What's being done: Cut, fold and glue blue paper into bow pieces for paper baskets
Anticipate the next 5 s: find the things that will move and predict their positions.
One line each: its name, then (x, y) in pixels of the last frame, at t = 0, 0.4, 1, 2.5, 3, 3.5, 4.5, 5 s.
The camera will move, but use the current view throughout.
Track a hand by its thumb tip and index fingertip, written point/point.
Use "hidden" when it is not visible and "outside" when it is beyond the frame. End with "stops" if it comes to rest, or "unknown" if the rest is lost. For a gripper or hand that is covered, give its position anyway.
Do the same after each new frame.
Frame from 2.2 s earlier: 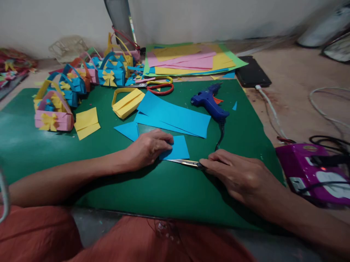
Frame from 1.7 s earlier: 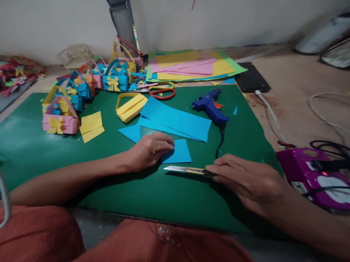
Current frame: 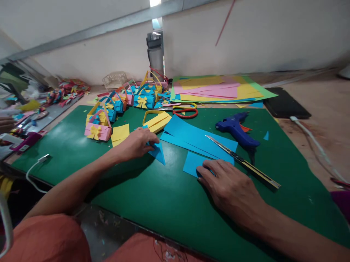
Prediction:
blue paper square: (194, 164) (201, 167) hidden hidden (205, 170) hidden (141, 159) (141, 159)
creased blue paper piece: (157, 151) (179, 158) (205, 176) (207, 178) (186, 156) (192, 190) (193, 175) (195, 176)
left hand: (155, 146)/(157, 144) (163, 159)/(166, 166) (195, 160)/(182, 154) (199, 172)/(188, 185) (184, 153)/(173, 166) (186, 167)/(175, 179) (185, 180)/(183, 182) (186, 183)/(179, 185)
right hand: (202, 173)/(200, 174) (204, 174)/(199, 162) (214, 175)/(208, 154) (221, 172)/(216, 162) (212, 180)/(212, 182) (187, 181)/(186, 186) (201, 169)/(195, 156) (245, 169)/(243, 166)

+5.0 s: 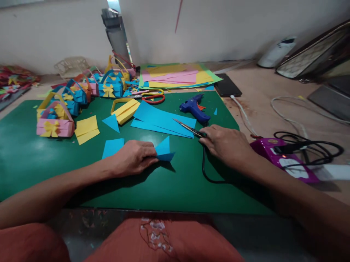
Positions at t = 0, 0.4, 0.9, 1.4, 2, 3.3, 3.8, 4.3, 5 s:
utility knife: (196, 133) (195, 136) (195, 139) (191, 162) (185, 162) (186, 165) (178, 163) (180, 165) (181, 160)
creased blue paper piece: (164, 151) (161, 150) (162, 150) (162, 150) (161, 151) (160, 152) (162, 152) (163, 152) (158, 155)
left hand: (157, 158)/(152, 162) (157, 156)/(147, 156) (157, 152)/(149, 157) (158, 151)/(152, 155) (158, 152)/(153, 153) (160, 150)/(164, 149) (160, 149)/(164, 148) (159, 149)/(162, 148) (159, 151)/(157, 153)
right hand: (202, 137)/(202, 136) (214, 140)/(201, 139) (207, 148)/(199, 143) (206, 164)/(193, 160) (213, 164)/(192, 160) (214, 170)/(190, 164) (206, 169)/(184, 164) (205, 171)/(185, 163) (206, 163)/(188, 159)

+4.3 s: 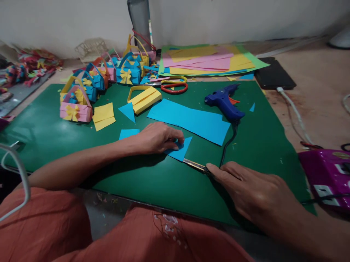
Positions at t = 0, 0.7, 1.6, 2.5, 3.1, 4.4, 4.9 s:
utility knife: (200, 167) (202, 162) (189, 167) (179, 181) (235, 113) (230, 127) (230, 127)
creased blue paper piece: (180, 149) (174, 152) (173, 153) (174, 154) (177, 149) (180, 138) (183, 133)
left hand: (176, 146)/(180, 145) (176, 148)/(173, 150) (176, 147)/(177, 148) (176, 147)/(177, 148) (173, 151)/(168, 139) (175, 147)/(175, 149) (172, 137)/(169, 123)
right hand: (232, 179)/(205, 166) (235, 170)/(209, 161) (221, 176)/(197, 166) (212, 182)/(187, 174) (255, 131)/(239, 109) (184, 141)/(183, 144) (195, 129)/(200, 146)

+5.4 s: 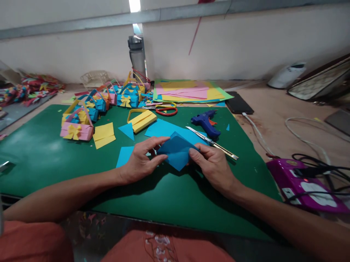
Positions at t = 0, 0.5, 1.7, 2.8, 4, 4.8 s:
creased blue paper piece: (177, 151) (174, 157) (175, 167) (191, 143) (176, 151) (132, 126)
blue paper triangle offcut: (173, 170) (173, 170) (173, 170) (168, 160) hidden (163, 154)
left hand: (168, 155)/(171, 139) (165, 154)/(163, 158) (170, 158)/(158, 165) (168, 157)/(165, 159) (167, 144)/(168, 146) (130, 115)/(127, 124)
right hand: (187, 147)/(190, 161) (182, 161)/(178, 146) (179, 160)/(179, 156) (193, 140)/(198, 153) (180, 147)/(185, 153) (164, 158)/(167, 166)

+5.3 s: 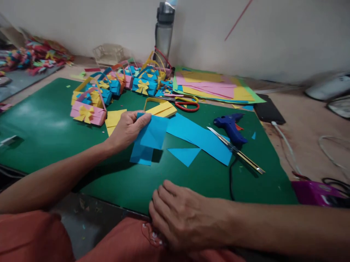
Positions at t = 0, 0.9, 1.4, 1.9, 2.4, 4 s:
blue paper square: (142, 154) (141, 153) (161, 136) (170, 142) (165, 132) (168, 129)
creased blue paper piece: (153, 132) (149, 126) (147, 121) (167, 144) (164, 134) (156, 151)
left hand: (154, 113)/(142, 126) (151, 105)/(141, 120) (146, 99)/(141, 114) (163, 138)/(152, 143) (159, 132)/(155, 134) (157, 135)/(147, 134)
right hand: (157, 213)/(156, 202) (157, 158)/(154, 154) (168, 138)/(171, 148) (179, 140)/(181, 147) (191, 152)/(188, 155) unknown

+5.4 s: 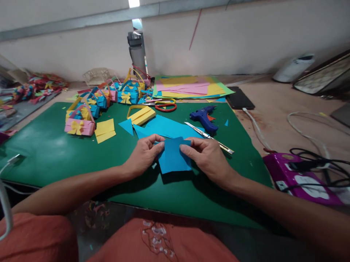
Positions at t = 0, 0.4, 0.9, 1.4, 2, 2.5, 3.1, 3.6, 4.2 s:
blue paper square: (175, 154) (175, 152) (174, 157) (174, 157) (173, 157) (173, 156) (170, 161) (168, 165) (168, 166)
creased blue paper piece: (175, 156) (175, 154) (174, 159) (174, 158) (173, 159) (173, 158) (170, 162) (168, 165) (168, 167)
left hand: (169, 141)/(165, 145) (169, 146)/(166, 158) (174, 152)/(170, 162) (174, 150)/(168, 161) (173, 149)/(168, 161) (172, 147)/(163, 160) (169, 150)/(161, 160) (168, 152)/(159, 162) (167, 153)/(159, 162)
right hand: (179, 145)/(187, 155) (181, 145)/(194, 156) (180, 147)/(188, 156) (180, 149)/(188, 158) (178, 150)/(180, 148) (180, 145)/(177, 138) (175, 155)/(171, 148) (174, 159)/(169, 155) (173, 159)/(171, 162)

